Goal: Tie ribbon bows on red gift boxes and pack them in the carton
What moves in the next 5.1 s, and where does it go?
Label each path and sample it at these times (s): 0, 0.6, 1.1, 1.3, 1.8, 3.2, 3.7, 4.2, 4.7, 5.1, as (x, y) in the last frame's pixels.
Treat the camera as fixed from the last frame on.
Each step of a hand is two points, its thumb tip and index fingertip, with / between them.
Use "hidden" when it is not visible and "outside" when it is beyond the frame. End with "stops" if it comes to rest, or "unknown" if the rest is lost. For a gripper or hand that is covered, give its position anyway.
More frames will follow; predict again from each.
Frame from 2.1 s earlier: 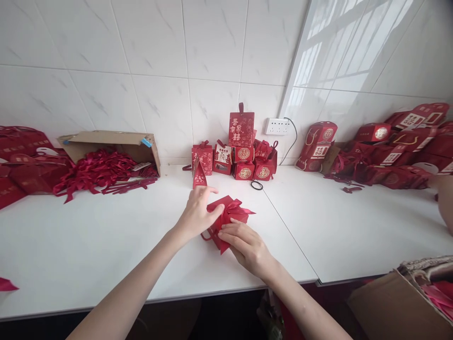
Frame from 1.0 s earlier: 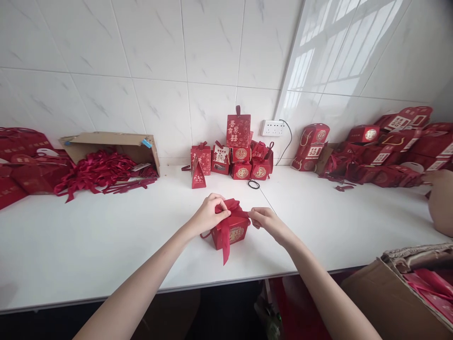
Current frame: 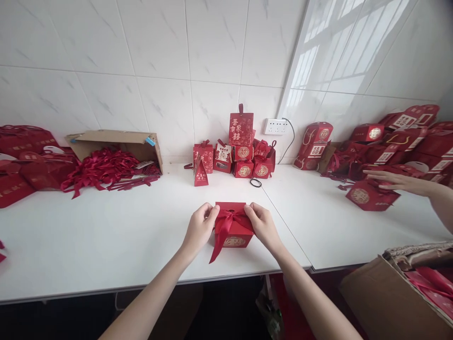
red hexagonal gift box with ribbon bow: (233, 226) (240, 246) (246, 245) (248, 241) (289, 246) outside outside hidden hidden hidden
red tapered gift box with bride and groom picture: (200, 174) (200, 174) (200, 174) (200, 174) (200, 174) (200, 174) (200, 174) (200, 174) (201, 176) (227, 190)
left hand: (219, 206)/(211, 220) (217, 229)/(210, 249) (228, 227)/(223, 244) (230, 230)/(226, 235) (287, 309)/(314, 318) (280, 229)/(280, 230) (279, 229)/(281, 233) (213, 194)/(216, 188) (217, 213)/(225, 215) (206, 195)/(205, 188)
right hand: (245, 204)/(253, 219) (263, 229)/(266, 248) (255, 264)/(261, 214) (254, 262)/(268, 210) (284, 262)/(338, 247) outside unknown

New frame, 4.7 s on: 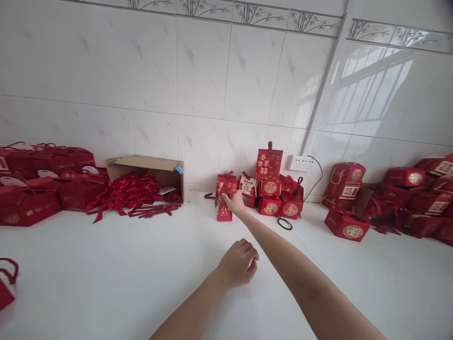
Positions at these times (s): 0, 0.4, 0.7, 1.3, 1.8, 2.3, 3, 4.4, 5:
red tapered gift box with bride and groom picture: (224, 208) (256, 229) (255, 247) (261, 255) (259, 259) stops
left hand: (251, 262)/(263, 267) (238, 235)/(237, 226) (249, 232)/(249, 229) (270, 231)/(267, 220) (268, 229)/(275, 229) (264, 232)/(275, 224) (264, 231)/(275, 223) (266, 231)/(276, 225) (263, 232)/(261, 215)
right hand: (224, 194)/(228, 193) (267, 206)/(265, 211) (271, 224)/(266, 222) (276, 225)/(274, 226) (273, 234)/(277, 227) (273, 235)/(273, 231) (274, 234)/(270, 228) (275, 232)/(268, 231) (273, 235)/(270, 233)

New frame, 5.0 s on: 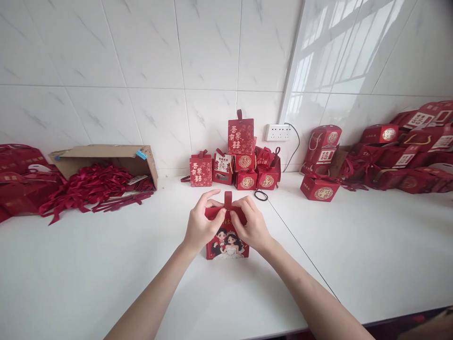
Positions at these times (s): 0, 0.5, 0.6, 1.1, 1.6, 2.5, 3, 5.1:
red tapered gift box with bride and groom picture: (228, 235) (228, 236) (227, 236) (228, 236) (228, 236) (228, 237) (239, 217) (247, 221)
left hand: (223, 209)/(221, 192) (223, 209)/(222, 202) (223, 209)/(223, 208) (225, 210)/(224, 215) (225, 210)/(225, 213) (225, 210)/(226, 213) (229, 218)/(224, 202) (237, 247)/(240, 217)
right hand: (233, 211)/(230, 210) (234, 208)/(232, 212) (234, 210)/(232, 213) (230, 205)/(230, 211) (233, 210)/(231, 211) (233, 208)/(230, 210) (259, 195)/(261, 189) (262, 186)/(263, 198)

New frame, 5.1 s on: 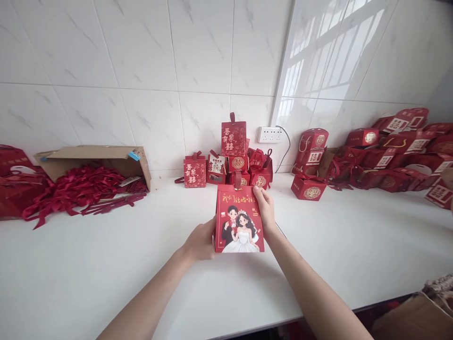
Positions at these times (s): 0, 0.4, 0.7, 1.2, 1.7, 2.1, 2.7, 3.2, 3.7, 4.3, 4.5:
red tapered gift box with bride and groom picture: (239, 221) (243, 218) (245, 218) (240, 220) (239, 221) (231, 227) (218, 238) stops
left hand: (229, 246)/(233, 217) (228, 239)/(230, 206) (227, 237)/(229, 205) (235, 250)/(233, 212) (226, 238)/(234, 215) (196, 208)/(204, 203) (214, 211)/(222, 206) stops
right hand: (253, 187)/(254, 198) (245, 200)/(241, 205) (245, 201)/(241, 205) (255, 186)/(255, 197) (248, 191)/(246, 195) (240, 198)/(240, 203) (224, 209)/(227, 210) (224, 210)/(226, 206) (225, 212)/(227, 209) (224, 212)/(227, 212) (225, 212)/(228, 213)

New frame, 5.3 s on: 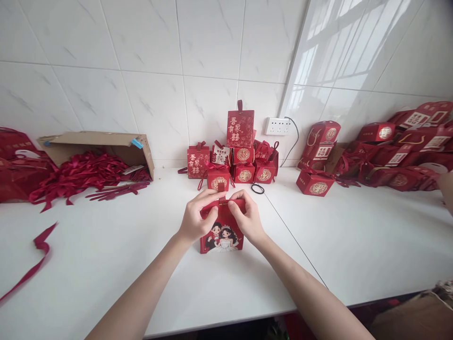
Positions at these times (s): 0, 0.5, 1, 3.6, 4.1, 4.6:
red tapered gift box with bride and groom picture: (222, 229) (222, 228) (228, 217) hidden hidden hidden
left hand: (217, 205)/(228, 195) (217, 206)/(229, 195) (223, 211)/(214, 177) (266, 258)/(261, 260) (255, 255)/(262, 263) (218, 214)/(223, 214)
right hand: (230, 202)/(232, 204) (238, 200)/(233, 205) (253, 190)/(250, 196) unknown

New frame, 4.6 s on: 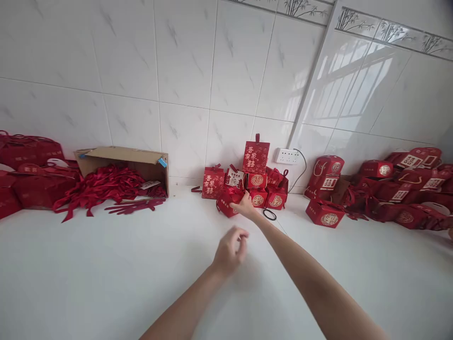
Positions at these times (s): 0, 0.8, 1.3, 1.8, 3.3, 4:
red hexagonal gift box with ribbon bow: (230, 201) (247, 244) (248, 245) (248, 253) (248, 254) (248, 259)
left hand: (242, 239)/(247, 238) (241, 227)/(236, 216) (244, 223)/(245, 223) (246, 233)/(245, 237) (252, 233)/(248, 232) (235, 227)/(225, 239)
right hand: (232, 205)/(242, 191) (265, 216)/(254, 225) (259, 231)/(267, 244) (250, 258)/(254, 252) (273, 229)/(268, 222) (255, 226)/(263, 241)

